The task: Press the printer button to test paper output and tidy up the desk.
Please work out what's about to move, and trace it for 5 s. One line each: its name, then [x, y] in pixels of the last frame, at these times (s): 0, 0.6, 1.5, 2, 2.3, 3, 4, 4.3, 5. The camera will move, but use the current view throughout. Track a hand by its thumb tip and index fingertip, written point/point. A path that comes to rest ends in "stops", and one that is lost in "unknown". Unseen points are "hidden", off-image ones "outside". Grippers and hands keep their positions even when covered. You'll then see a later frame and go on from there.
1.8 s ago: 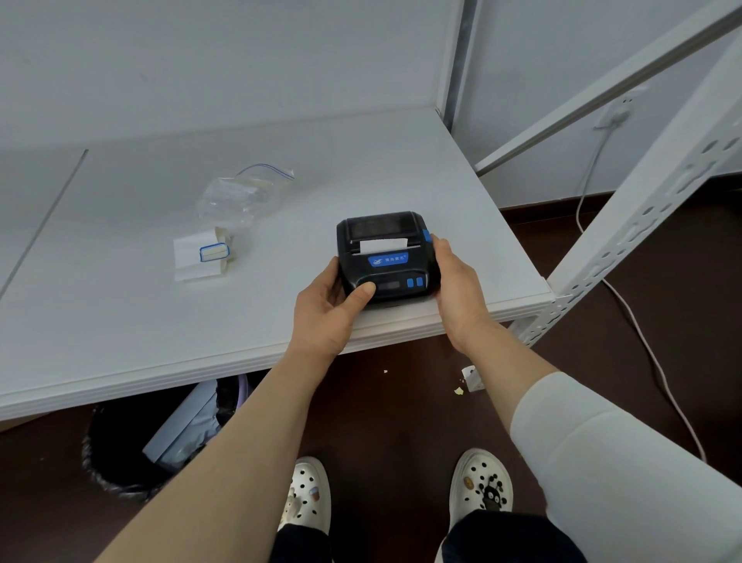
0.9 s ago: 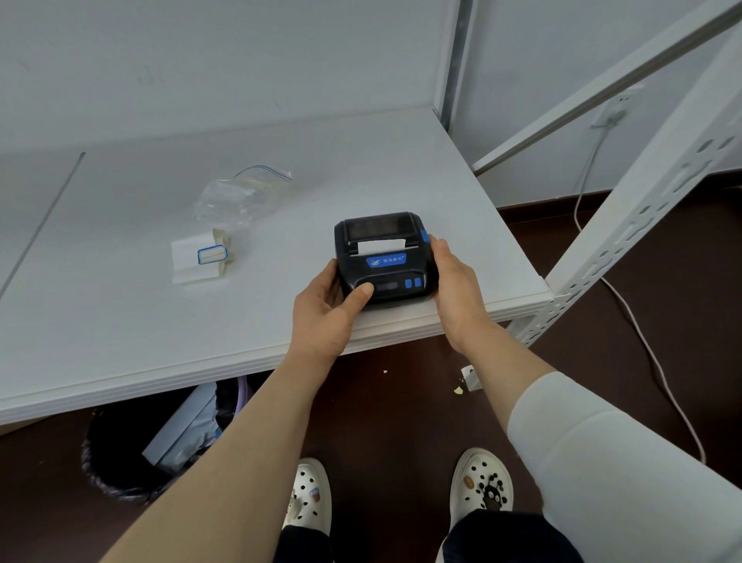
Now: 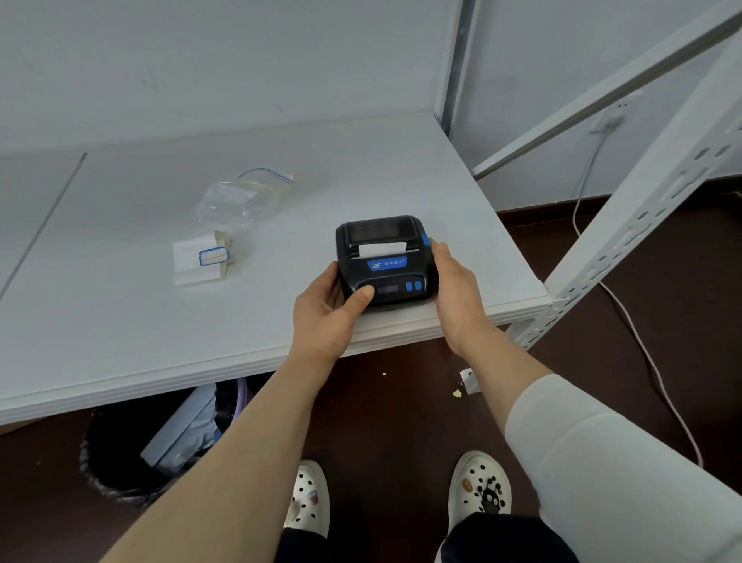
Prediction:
left hand: [367, 292]/[360, 261] [368, 293]/[361, 262] [383, 308]/[340, 258] stops
right hand: [439, 241]/[405, 254] [439, 241]/[405, 255] [428, 273]/[406, 249] [413, 284]/[403, 238] [411, 280]/[407, 235] [413, 276]/[404, 240] [425, 262]/[400, 242] [425, 260]/[399, 244] [425, 260]/[398, 250]

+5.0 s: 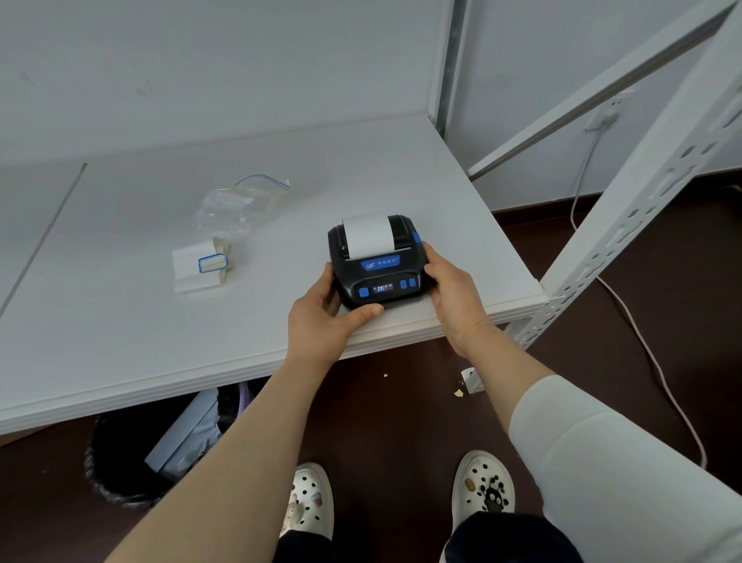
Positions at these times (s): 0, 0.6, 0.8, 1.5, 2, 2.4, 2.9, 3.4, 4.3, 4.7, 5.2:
white printer paper strip: [369, 236] [369, 236] [369, 236] [369, 236] [369, 236] [369, 236] [369, 236] [369, 236] [359, 187] [366, 219] [361, 220]
left hand: [379, 311]/[339, 262] [379, 311]/[340, 263] [379, 310]/[338, 263] [379, 311]/[339, 262] [379, 311]/[338, 263] [379, 311]/[337, 262] [371, 311]/[354, 274] [320, 275]/[305, 245] [349, 168]/[352, 134] [347, 197]/[342, 185] [264, 230]/[277, 211]
right hand: [421, 262]/[393, 253] [420, 261]/[393, 252] [421, 261]/[395, 247] [421, 261]/[395, 248] [422, 263]/[394, 250] [421, 260]/[396, 249] [421, 241]/[403, 250] [376, 214]/[399, 185] [369, 139]/[365, 105] [384, 194]/[366, 180] [377, 186]/[349, 170]

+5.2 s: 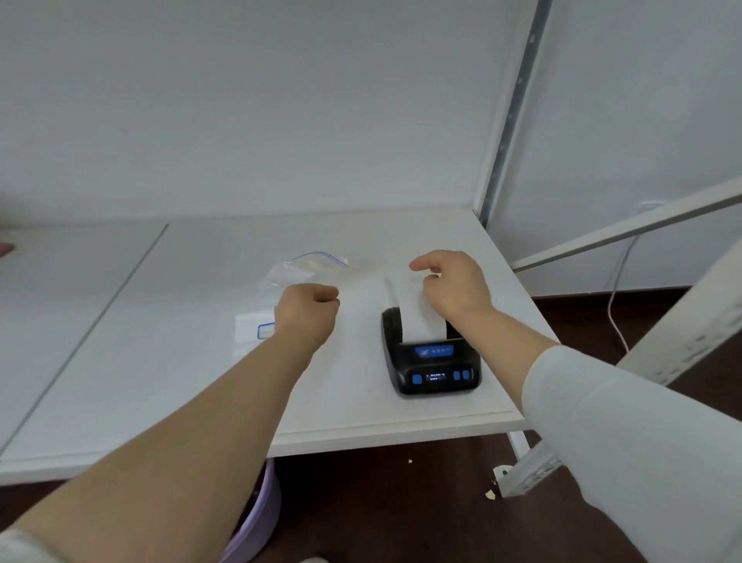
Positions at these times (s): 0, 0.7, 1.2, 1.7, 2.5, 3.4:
folded white paper with blue-edged label: [255, 332] [255, 332] [260, 340] [235, 312] [199, 343] [190, 493]
clear plastic zip bag: [305, 270] [305, 270] [305, 270] [305, 270] [234, 364] [190, 529]
left hand: [329, 307]/[345, 292] [226, 330]/[209, 298] [267, 343]/[241, 324] [240, 323]/[236, 317] [212, 359]/[208, 351] [155, 510]/[145, 514]
right hand: [438, 278]/[412, 260] [297, 325]/[289, 311] [278, 340]/[280, 312] [291, 295]/[276, 287] [225, 337]/[251, 324] [201, 505]/[216, 489]

